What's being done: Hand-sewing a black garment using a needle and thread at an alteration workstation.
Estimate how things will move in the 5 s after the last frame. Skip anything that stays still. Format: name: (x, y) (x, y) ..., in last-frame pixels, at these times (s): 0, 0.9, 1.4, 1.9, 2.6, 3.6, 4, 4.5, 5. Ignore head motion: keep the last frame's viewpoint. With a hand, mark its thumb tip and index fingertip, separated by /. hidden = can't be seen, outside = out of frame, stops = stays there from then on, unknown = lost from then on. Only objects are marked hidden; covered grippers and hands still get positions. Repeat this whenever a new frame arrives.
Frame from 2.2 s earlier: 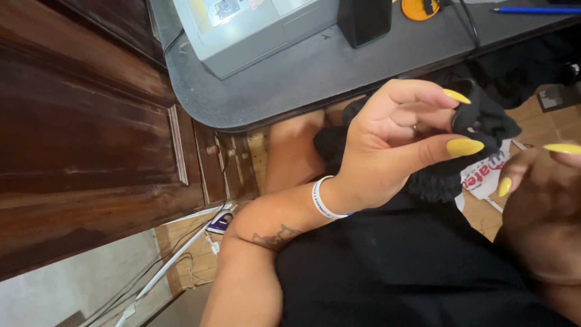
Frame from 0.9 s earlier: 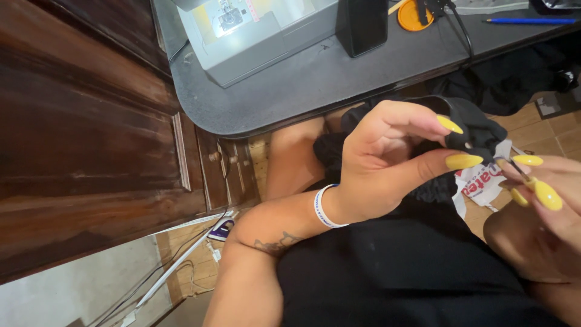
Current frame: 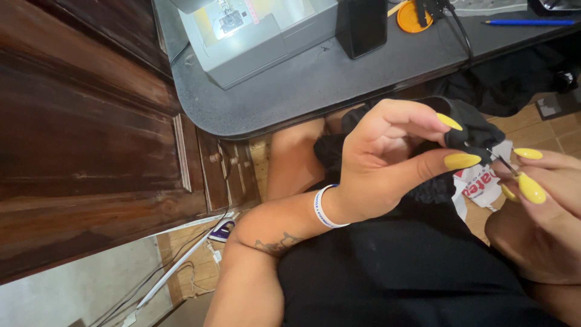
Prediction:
black garment: (463, 134) (463, 134) (463, 134) (463, 133) (472, 136) (423, 139) (432, 162) (432, 166) (442, 188)
seam ripper with pale handle: (515, 174) (517, 177) (520, 177) (509, 171) (500, 173) (518, 140) (492, 126) (524, 140) (570, 126)
left hand: (454, 164)/(439, 130) (455, 162)/(441, 125) (455, 162)/(441, 124) (454, 160)/(443, 123) (460, 168)/(442, 133) (437, 127)/(468, 102) (441, 123)/(408, 130) (447, 125)/(447, 142) (458, 169)/(459, 162)
right hand: (510, 185)/(530, 187) (519, 191)/(532, 198) (500, 186)/(531, 190) (496, 181)/(519, 185) (489, 168)/(520, 195) (454, 154)/(490, 130) (464, 142)/(456, 144) (462, 148)/(463, 138) (514, 125)/(520, 127)

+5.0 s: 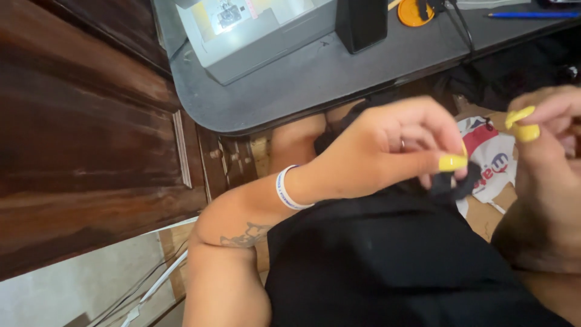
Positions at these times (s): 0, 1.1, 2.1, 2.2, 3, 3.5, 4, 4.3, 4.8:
black garment: (440, 184) (409, 148) (366, 117) (365, 116) (362, 116) (364, 114) (362, 114) (363, 116) (407, 160)
seam ripper with pale handle: (572, 121) (527, 153) (507, 181) (504, 178) (511, 173) (504, 170) (493, 168) (489, 164) (512, 136)
left hand: (456, 164)/(457, 157) (431, 156)/(453, 155) (435, 156)/(449, 155) (431, 158)/(452, 155) (440, 156)/(457, 164) (432, 147)/(449, 146) (432, 156)/(451, 153) (442, 167)/(468, 157) (410, 114)/(432, 107)
right hand: (515, 120)/(521, 121) (475, 147)/(478, 143) (506, 183)/(523, 191) (508, 171)/(519, 190) (516, 163)/(519, 189) (508, 172)/(519, 182) (491, 177)/(507, 182) (495, 168)/(497, 172) (525, 127)/(513, 119)

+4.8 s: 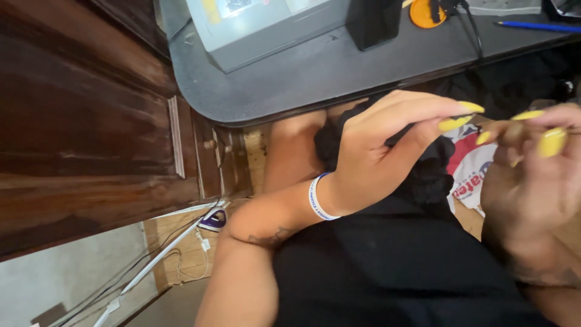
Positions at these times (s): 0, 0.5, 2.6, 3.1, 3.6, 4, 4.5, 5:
black garment: (428, 163) (424, 142) (423, 175) (422, 146) (413, 155) (415, 135) (412, 129) (419, 134)
seam ripper with pale handle: (528, 145) (493, 150) hidden (505, 102) (502, 152) (526, 159) (521, 177) (527, 170)
left hand: (436, 116)/(459, 109) (451, 147)/(453, 112) (525, 146)/(501, 152) (447, 87)/(459, 93) (404, 133)/(398, 87) (391, 128)/(376, 150) (414, 157)/(422, 166) (413, 150)/(413, 153)
right hand: (544, 137)/(530, 128) (454, 145)/(457, 139) unknown

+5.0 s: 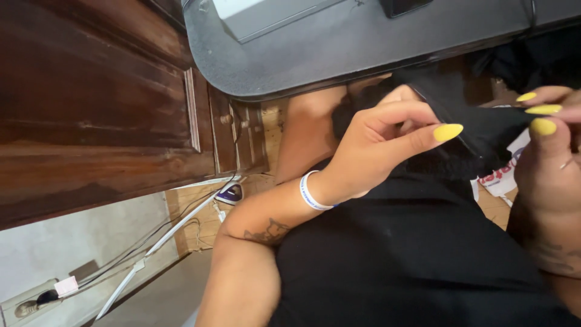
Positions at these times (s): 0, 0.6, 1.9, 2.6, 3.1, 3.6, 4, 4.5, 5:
black garment: (449, 114) (450, 94) (443, 95) (441, 90) (440, 87) (442, 85) (445, 86) (455, 84) (446, 87)
seam ripper with pale handle: (574, 159) outside (569, 161) (568, 173) (570, 170) (571, 173) (570, 165) (578, 167) (569, 171)
left hand: (440, 132)/(440, 135) (489, 142)/(493, 139) (535, 151)/(526, 160) (527, 148)/(533, 146) (528, 147)/(533, 150) (530, 144)/(533, 152) (531, 146)/(532, 152) (516, 147)/(524, 144) (525, 154)/(531, 152)
right hand: (547, 124)/(546, 117) outside/(567, 161) (576, 173)/outside outside/(579, 197) outside (580, 188)/outside (572, 184)/outside outside (580, 202)/outside

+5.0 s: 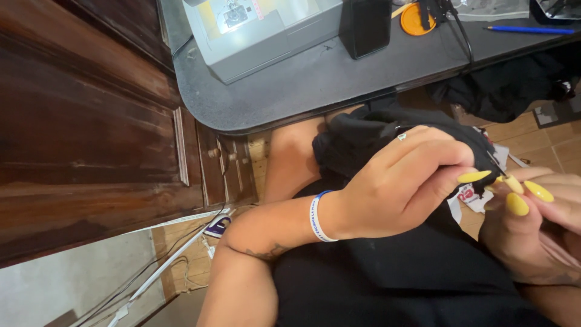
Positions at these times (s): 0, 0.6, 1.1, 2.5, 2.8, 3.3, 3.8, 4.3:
black garment: (399, 118) (398, 115) (394, 117) (415, 143) (410, 142) (448, 174) (442, 164) (434, 151)
seam ripper with pale handle: (511, 182) (508, 163) (500, 181) (533, 136) (492, 168) (498, 80) (499, 98) (528, 155)
left hand: (459, 168)/(465, 167) (448, 166)/(453, 164) (454, 168)/(455, 170) (444, 144)/(437, 150) (444, 133)/(436, 143) (427, 162)/(436, 150) (432, 129)/(430, 129) (440, 108)/(458, 103)
right hand: (523, 208)/(527, 199) (523, 181)/(520, 178) (510, 207)/(508, 194) (472, 173)/(509, 132) (451, 141)/(462, 139) (473, 101)/(462, 109) (460, 137)/(458, 105) (488, 171)/(487, 143)

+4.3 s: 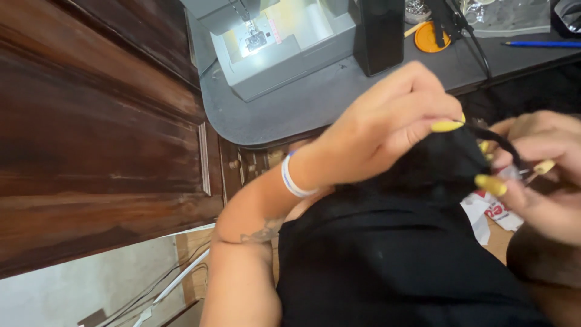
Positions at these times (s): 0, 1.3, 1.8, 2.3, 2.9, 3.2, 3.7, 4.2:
black garment: (440, 163) (439, 140) (441, 129) (442, 124) (453, 125) (458, 123) (452, 112) (413, 132)
seam ripper with pale handle: (541, 169) hidden (542, 187) (530, 206) (503, 183) (507, 185) (533, 169) (480, 93)
left hand: (440, 123)/(458, 118) (422, 167)/(418, 174) (424, 156)/(422, 161) (437, 163)/(428, 167) (448, 173)/(443, 173) (451, 172)/(446, 172) (431, 141)/(420, 143) (398, 118)/(394, 120)
right hand: (500, 185)/(499, 157) (506, 139)/(503, 149) (509, 151)/(504, 166) (534, 218)/(536, 196) (513, 201)/(482, 178) (522, 200)/(507, 169) (547, 181)/(539, 158) (434, 102)/(447, 92)

